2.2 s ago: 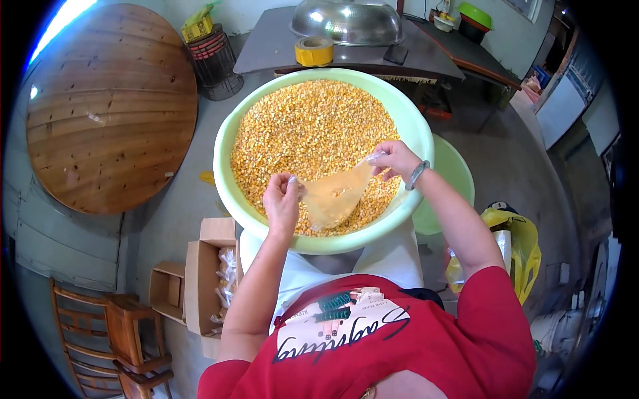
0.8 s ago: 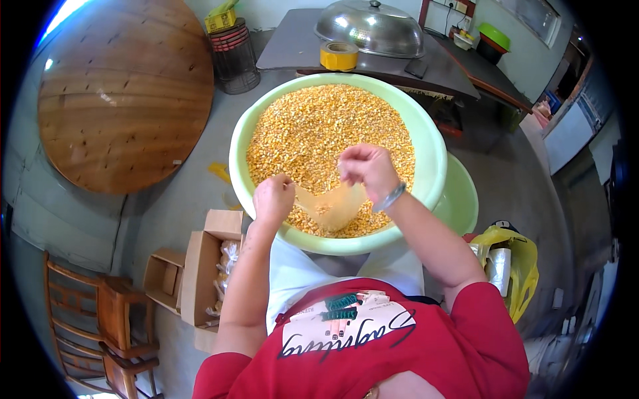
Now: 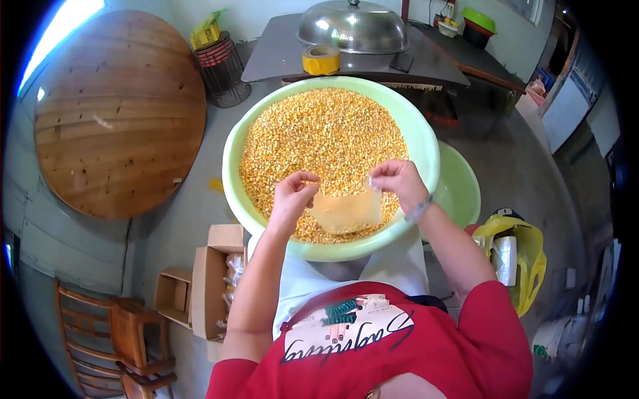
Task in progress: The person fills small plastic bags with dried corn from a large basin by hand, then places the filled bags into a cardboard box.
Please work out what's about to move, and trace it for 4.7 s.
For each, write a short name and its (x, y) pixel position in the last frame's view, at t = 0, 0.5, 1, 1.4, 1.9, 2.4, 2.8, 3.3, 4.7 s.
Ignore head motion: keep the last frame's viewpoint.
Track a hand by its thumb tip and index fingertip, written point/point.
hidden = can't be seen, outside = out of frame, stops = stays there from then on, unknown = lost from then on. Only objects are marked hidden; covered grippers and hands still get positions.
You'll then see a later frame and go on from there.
small clear plastic bag of corn: (345, 212) (349, 209) (347, 216) (342, 215) (328, 215) (338, 222) (339, 218) (334, 221) (333, 219)
left hand: (315, 189)/(317, 186) (339, 181)/(343, 177) (348, 193)/(344, 178) (342, 181)/(340, 186) (301, 195)/(299, 192) (328, 192)/(332, 185) (336, 206)/(325, 181) (324, 199)/(328, 200) (315, 200)/(314, 196)
right hand: (376, 184)/(375, 179) (375, 184)/(374, 181) (355, 184)/(352, 181) (343, 199)/(336, 197) (327, 186)/(325, 194) (318, 206)/(318, 206) (321, 178)/(323, 201) (325, 191)/(323, 201) (333, 197)/(333, 197)

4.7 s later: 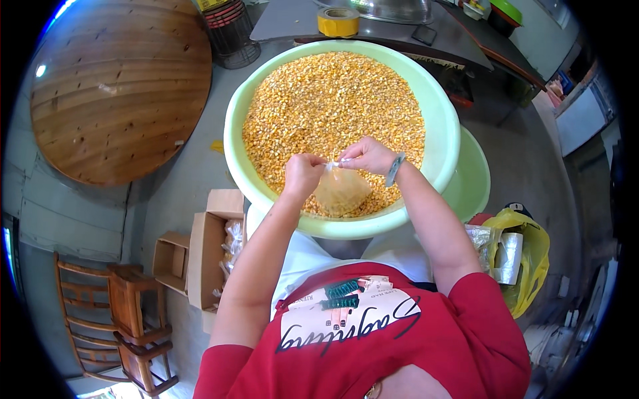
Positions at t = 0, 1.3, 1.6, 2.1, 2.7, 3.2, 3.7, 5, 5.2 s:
small clear plastic bag of corn: (340, 190) (341, 193) (347, 194) (309, 154) (187, 266) (227, 295) (234, 295) stops
left hand: (322, 166)/(321, 163) (350, 171)/(353, 169) (353, 170)/(352, 173) (303, 132)/(308, 130) (172, 247)/(176, 249) (212, 292)/(214, 292) (230, 298)/(231, 298) (245, 301)/(245, 300) (248, 302)/(248, 301)
right hand: (342, 166)/(342, 165) (340, 160)/(343, 163) (351, 145)/(350, 147) (367, 124)/(363, 128) (358, 136)/(356, 139) (360, 139)/(358, 143) (361, 143)/(359, 148) (355, 156)/(355, 160) (357, 161)/(358, 165)

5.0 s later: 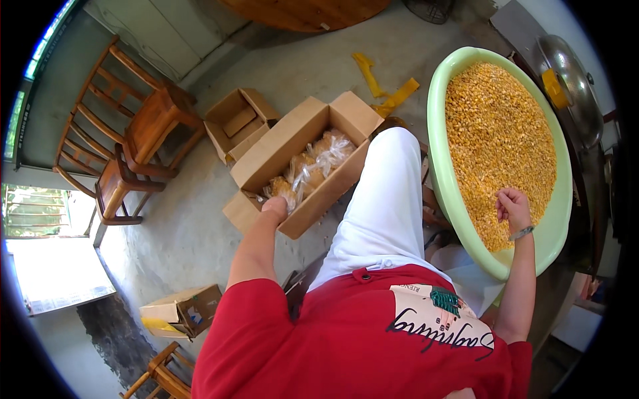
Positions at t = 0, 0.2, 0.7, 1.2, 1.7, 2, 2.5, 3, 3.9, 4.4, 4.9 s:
empty clear plastic bag: hidden hidden hidden hidden hidden hidden hidden hidden (498, 325) (496, 317) (507, 308)
strip of clear plastic bags: hidden hidden hidden hidden hidden hidden hidden hidden (480, 346) (480, 347) (498, 335)
left hand: (283, 210)/(282, 208) (285, 212)/(284, 211) (272, 197)/(274, 193) (275, 193)/(279, 186) (299, 179)/(300, 172) (319, 168)/(322, 154) (331, 157)/(330, 147) (358, 137)/(360, 126) (463, 201)/(477, 183) (475, 193)/(478, 184) (474, 197)/(477, 190)
right hand: (501, 193)/(498, 195) (498, 197)/(495, 201) (497, 199)/(495, 202) (497, 201)/(494, 204) (495, 200)/(492, 204) (493, 202)/(491, 206) (492, 204)/(490, 208) (491, 237)/(486, 236) (508, 337)/(513, 331) (492, 320)/(500, 317) (508, 315)/(505, 320)

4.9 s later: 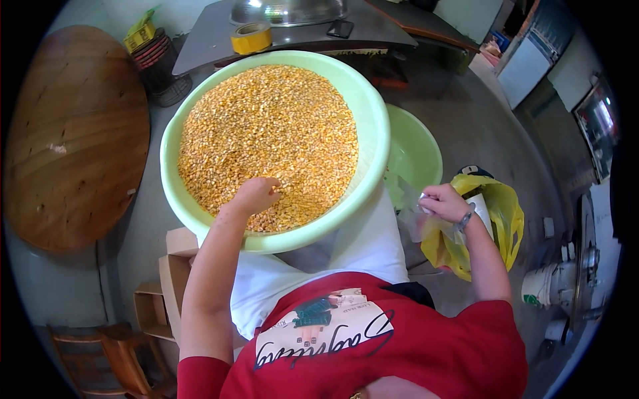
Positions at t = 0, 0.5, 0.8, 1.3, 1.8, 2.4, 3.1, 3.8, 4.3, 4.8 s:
empty clear plastic bag: (411, 202) (351, 184) (302, 173) (265, 180) (279, 183) (290, 191) stops
strip of clear plastic bags: (431, 227) (417, 227) (380, 220) (353, 202) (375, 197) (374, 198) (370, 199) (371, 198) (370, 198) (370, 203)
left hand: (278, 196)/(278, 186) (294, 182)/(295, 169) (278, 178)/(296, 143) (245, 160)/(243, 165) (257, 171)/(252, 175) (313, 169)/(312, 167) (314, 178)/(316, 172) (315, 179)/(317, 179) (312, 172)/(316, 174) (307, 163)/(315, 163)
right hand: (422, 203)/(426, 207) (364, 184)/(357, 186) (297, 152)/(293, 156) (279, 148)/(282, 160) (321, 169)/(320, 171) (322, 168)/(322, 170) (325, 173)/(325, 169) (323, 176)/(322, 174) (321, 171)/(324, 174) (323, 159)/(318, 159)

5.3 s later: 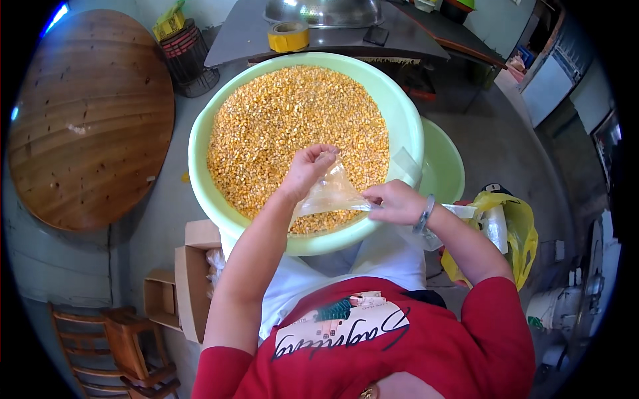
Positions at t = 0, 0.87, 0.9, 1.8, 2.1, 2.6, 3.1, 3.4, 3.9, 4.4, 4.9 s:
empty clear plastic bag: (329, 195) (330, 209) (329, 208) (325, 217) (327, 217) (327, 214) (327, 216) stops
strip of clear plastic bags: (415, 227) (403, 179) (403, 174) (406, 165) stops
left hand: (334, 156)/(337, 153) (355, 196)/(356, 186) (354, 195)/(356, 185) (360, 203)/(363, 197) (362, 202)/(363, 196) (359, 189)/(360, 187) (361, 203)/(362, 196) (361, 205)/(363, 199) (364, 209)/(363, 207) stops
right hand: (373, 210)/(367, 198) (376, 202)/(371, 200) (376, 202)/(371, 200) (372, 191)/(372, 191) (373, 197)/(371, 190) (371, 200)/(374, 195) (375, 200)/(373, 196) (376, 200)/(378, 199) (379, 202)/(381, 200) (371, 201)/(372, 199) (368, 202)/(369, 200)

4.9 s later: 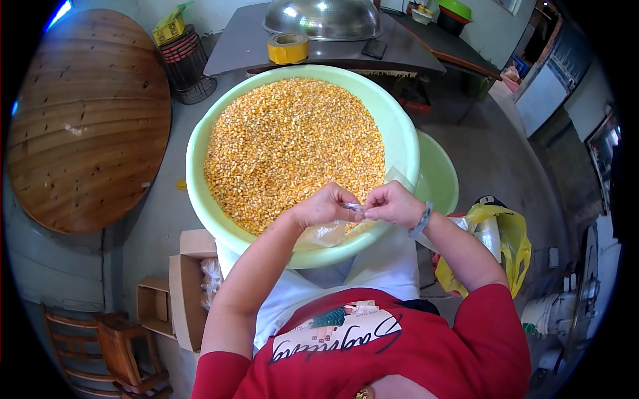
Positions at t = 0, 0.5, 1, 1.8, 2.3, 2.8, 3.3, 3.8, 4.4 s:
empty clear plastic bag: (326, 232) (320, 235) (323, 234) (323, 226) (320, 206) (300, 166) (292, 153) (295, 169) (293, 181)
strip of clear plastic bags: (397, 180) (399, 183) (402, 180) (452, 205) (446, 225) stops
left hand: (361, 219)/(359, 219) (358, 226)/(360, 224) (360, 223)/(361, 216) (353, 205)/(355, 202) (341, 170)/(340, 162) (257, 139)/(267, 148) (295, 164)/(278, 142) (288, 153)/(287, 146) (271, 159)/(267, 147)
right hand: (365, 216)/(366, 213) (367, 222)/(367, 220) (378, 222)/(369, 212) (460, 213)/(457, 211) (396, 203)/(395, 188) (300, 143)/(300, 146) (303, 140)/(298, 137) (316, 115)/(301, 118) (313, 167)/(297, 152)

